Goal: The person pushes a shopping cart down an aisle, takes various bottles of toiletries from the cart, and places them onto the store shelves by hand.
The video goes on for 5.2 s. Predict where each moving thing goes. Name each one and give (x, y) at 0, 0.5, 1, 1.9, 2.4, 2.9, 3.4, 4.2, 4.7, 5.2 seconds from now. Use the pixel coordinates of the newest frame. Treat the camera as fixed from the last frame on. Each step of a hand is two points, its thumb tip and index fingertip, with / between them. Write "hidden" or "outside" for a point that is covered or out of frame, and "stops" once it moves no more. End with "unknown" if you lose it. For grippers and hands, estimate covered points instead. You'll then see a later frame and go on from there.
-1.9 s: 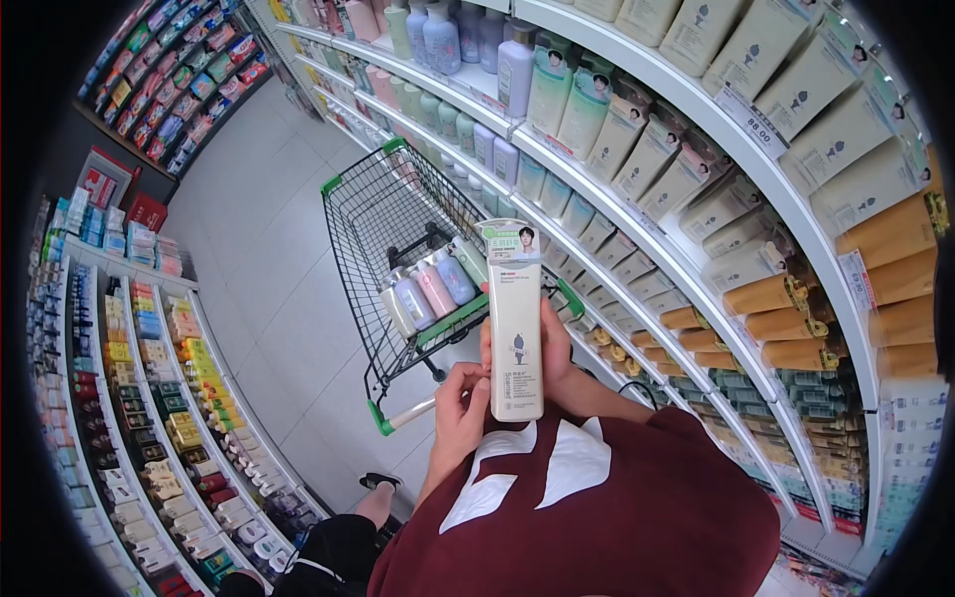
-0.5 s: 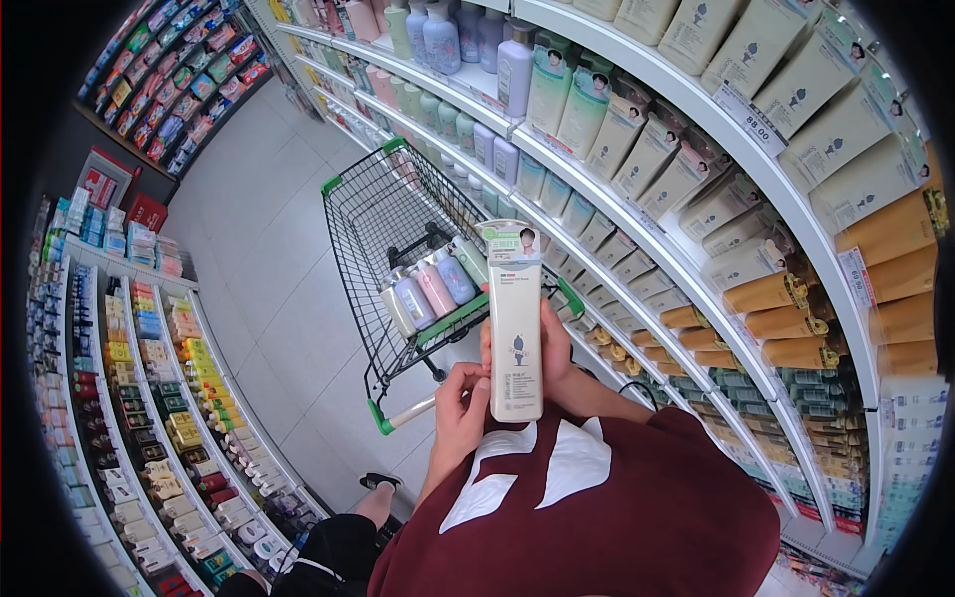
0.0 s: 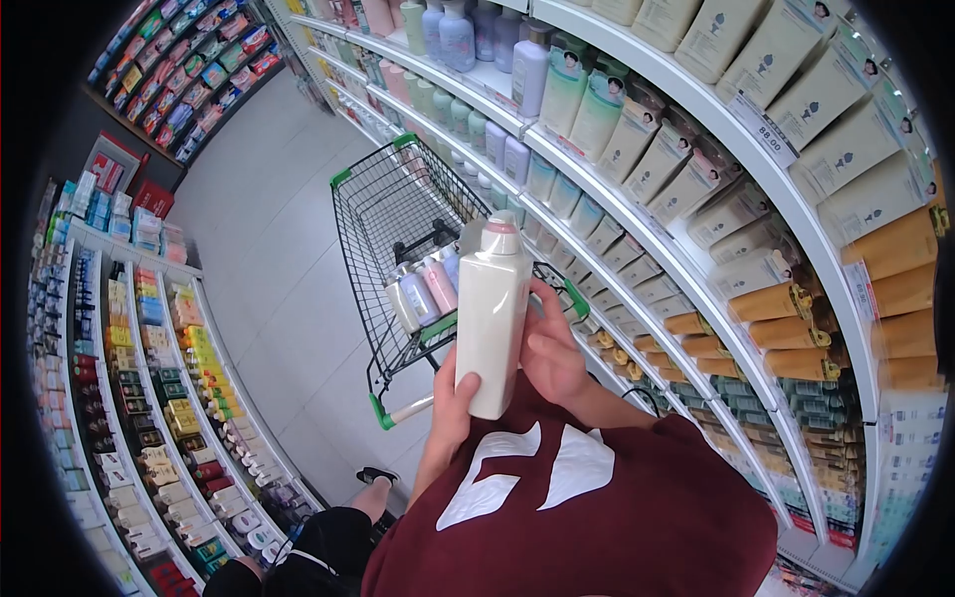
cream pump bottle: (491, 321) (503, 337) (505, 338) (517, 347) (527, 317) (559, 321) (651, 320) (728, 284) (721, 262) hidden
left hand: (480, 375)/(470, 333) (452, 368)/(519, 361) (453, 369)/(520, 362) (464, 380)/(529, 366) (533, 389)/(496, 335) (555, 385)/(526, 333) (617, 362)/(625, 314) (709, 283)/(710, 234) (711, 274)/(716, 267) (718, 271)/(719, 253)
right hand: (535, 341)/(522, 277) (526, 339)/(497, 290) unknown

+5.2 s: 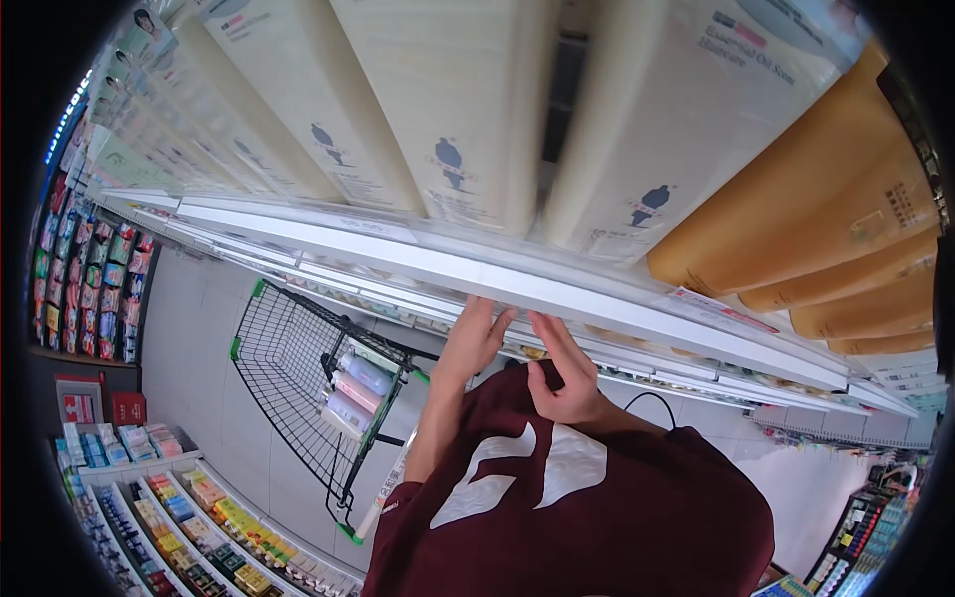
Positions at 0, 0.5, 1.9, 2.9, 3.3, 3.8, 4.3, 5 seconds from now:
cream pump bottle: hidden hidden (532, 298) (495, 251) stops
wire shopping cart with green trim: (325, 385) (325, 385) (325, 385) (333, 388) (350, 392) (355, 400) (357, 402) (376, 404)
left hand: (512, 314)/(507, 289) (531, 314)/(509, 278) (537, 320)/(506, 279) (365, 483)/(357, 481) (380, 491)/(368, 487) (375, 486)/(376, 489) (373, 481)/(373, 482) (348, 422)/(345, 424)
right hand: (537, 365)/(539, 322) (535, 367)/(516, 370) (499, 405)/(484, 411) (402, 439)/(383, 422) (412, 440)/(396, 428) (420, 436)/(401, 425) (427, 436)/(406, 426) (430, 435)/(408, 423)

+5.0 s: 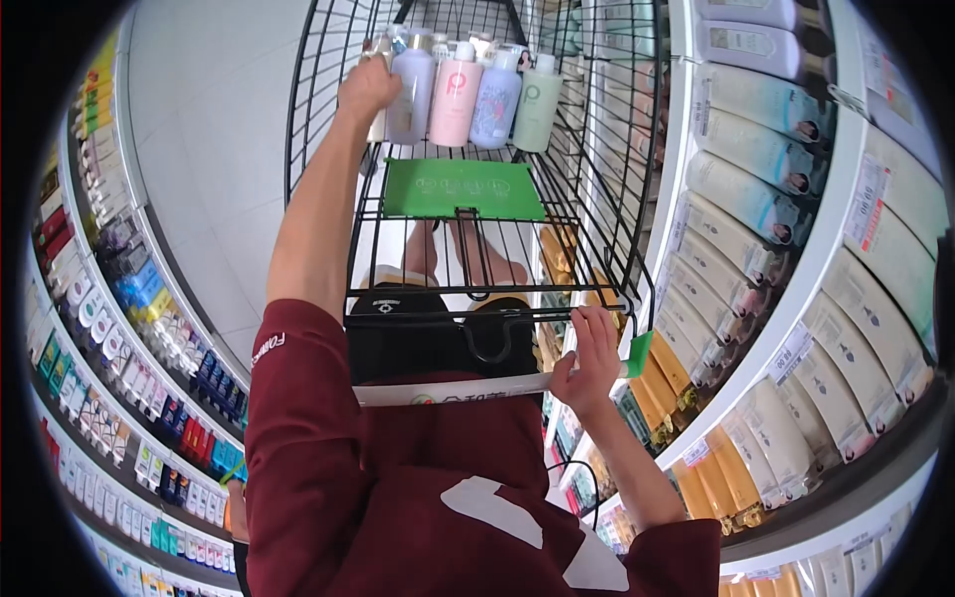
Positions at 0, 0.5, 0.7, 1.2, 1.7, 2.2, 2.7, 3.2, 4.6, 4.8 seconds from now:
cream pump bottle: (376, 99) (379, 105) (380, 105) (385, 90) hidden hidden hidden (370, 69) outside outside
wire shopping cart with green trim: (475, 127) (451, 120) (452, 118) (461, 114) (461, 112) (460, 117) (464, 118) (503, 90) outside hidden
left hand: (392, 76)/(378, 69) (391, 55)/(389, 42) (394, 56)/(388, 49) (408, 57)/(398, 42) (404, 57)/(397, 39) (396, 61)/(394, 39) (396, 63)/(395, 44) (380, 78)/(384, 46) unknown
right hand: (573, 353)/(577, 312) (573, 348)/(575, 307) (575, 345)/(579, 304) (588, 334)/(589, 293) (591, 331)/(592, 289) (588, 331)/(590, 288) (587, 331)/(588, 287) (582, 332)/(585, 288) (558, 294)/(559, 269) (532, 574)/(490, 469)

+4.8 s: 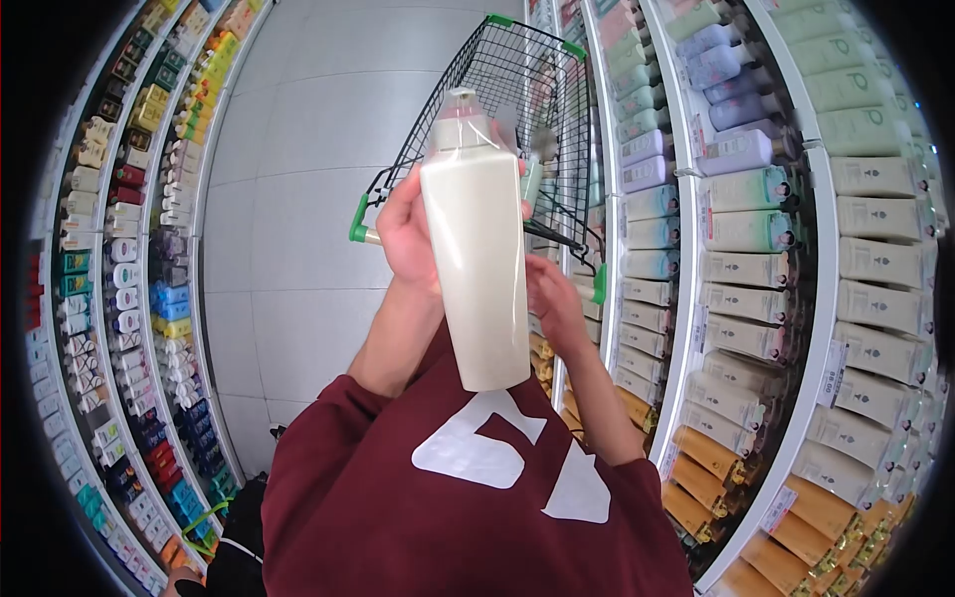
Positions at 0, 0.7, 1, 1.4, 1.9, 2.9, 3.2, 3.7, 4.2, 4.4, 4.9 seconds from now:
cream pump bottle: (476, 257) (527, 244) (500, 255) (493, 266) (497, 275) (500, 267) (509, 264) (510, 266) (507, 275) (554, 325) (614, 397)
left hand: (407, 169)/(480, 120) (474, 240)/(515, 199) (444, 234)/(516, 213) (439, 255)/(516, 232) (448, 264)/(516, 240) unknown
right hand: (538, 281)/(517, 257) (480, 346)/(541, 265) (474, 360)/(525, 278) (466, 371)/(520, 287) (470, 377)/(523, 294) (474, 371)/(526, 288) (477, 370)/(532, 285) (482, 370)/(537, 287) (545, 355)/(547, 310) (597, 363)/(590, 307) (643, 404)/(654, 370)

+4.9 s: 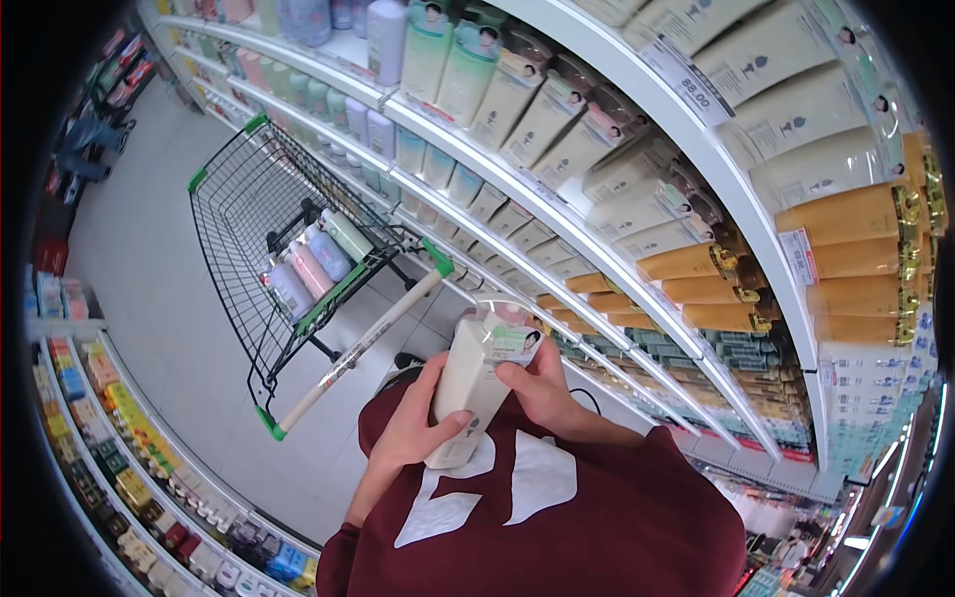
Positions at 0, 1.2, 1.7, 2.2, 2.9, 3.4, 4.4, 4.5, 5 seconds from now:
cream pump bottle: (476, 385) (600, 220) (621, 192) (615, 189) (607, 186) stops
wire shopping cart with green trim: (298, 254) (298, 254) (298, 254) (298, 254) (298, 254) (290, 250) (281, 255) (279, 252) (264, 235)
left hand: (471, 419)/(461, 354) (606, 243)/(583, 196) (613, 214)/(606, 169) (613, 204)/(605, 163) (601, 206)/(592, 167) (310, 339)/(292, 331) (282, 363)/(269, 355) (277, 358)/(264, 351) (251, 333)/(241, 326)
right hand: (498, 371)/(491, 317) (612, 249)/(634, 214) (622, 254)/(647, 231) (618, 246)/(633, 223) (603, 246)/(605, 230) (477, 274)/(462, 258) (359, 294)/(339, 269) (354, 288)/(334, 265) (326, 264)/(308, 241)

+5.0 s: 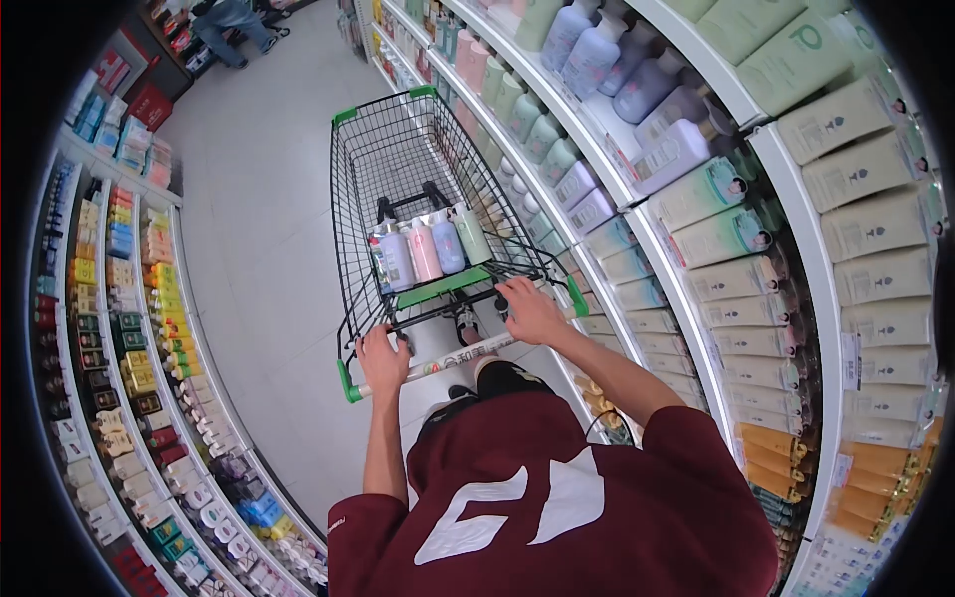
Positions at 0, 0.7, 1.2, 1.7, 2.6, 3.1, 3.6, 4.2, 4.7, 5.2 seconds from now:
wire shopping cart with green trim: (421, 231) (407, 152) (405, 139) (400, 129) (403, 141) (404, 150) (403, 147) (399, 158) (403, 156) (394, 149)
lavender pump bottle with gold collar: (395, 258) (395, 258) (395, 258) (395, 258) (395, 258) (395, 258) (380, 226) (380, 225) (375, 216) (388, 175)
left hand: (399, 342)/(389, 329) (375, 291)/(368, 277) (366, 267)/(361, 255) (367, 268)/(359, 252) (368, 272)/(363, 255) (388, 214)/(383, 211) (393, 224)/(368, 223) (396, 223)/(371, 228) (385, 208)/(363, 215) (410, 155)/(376, 152)
right hand: (513, 318)/(502, 286) (489, 252)/(479, 229) (478, 230)/(469, 210) (478, 229)/(468, 207) (478, 170)/(480, 170) (481, 168)/(481, 166) (480, 166)/(479, 163) (479, 165)/(478, 164) (481, 166)/(479, 165) (475, 156)/(475, 144)

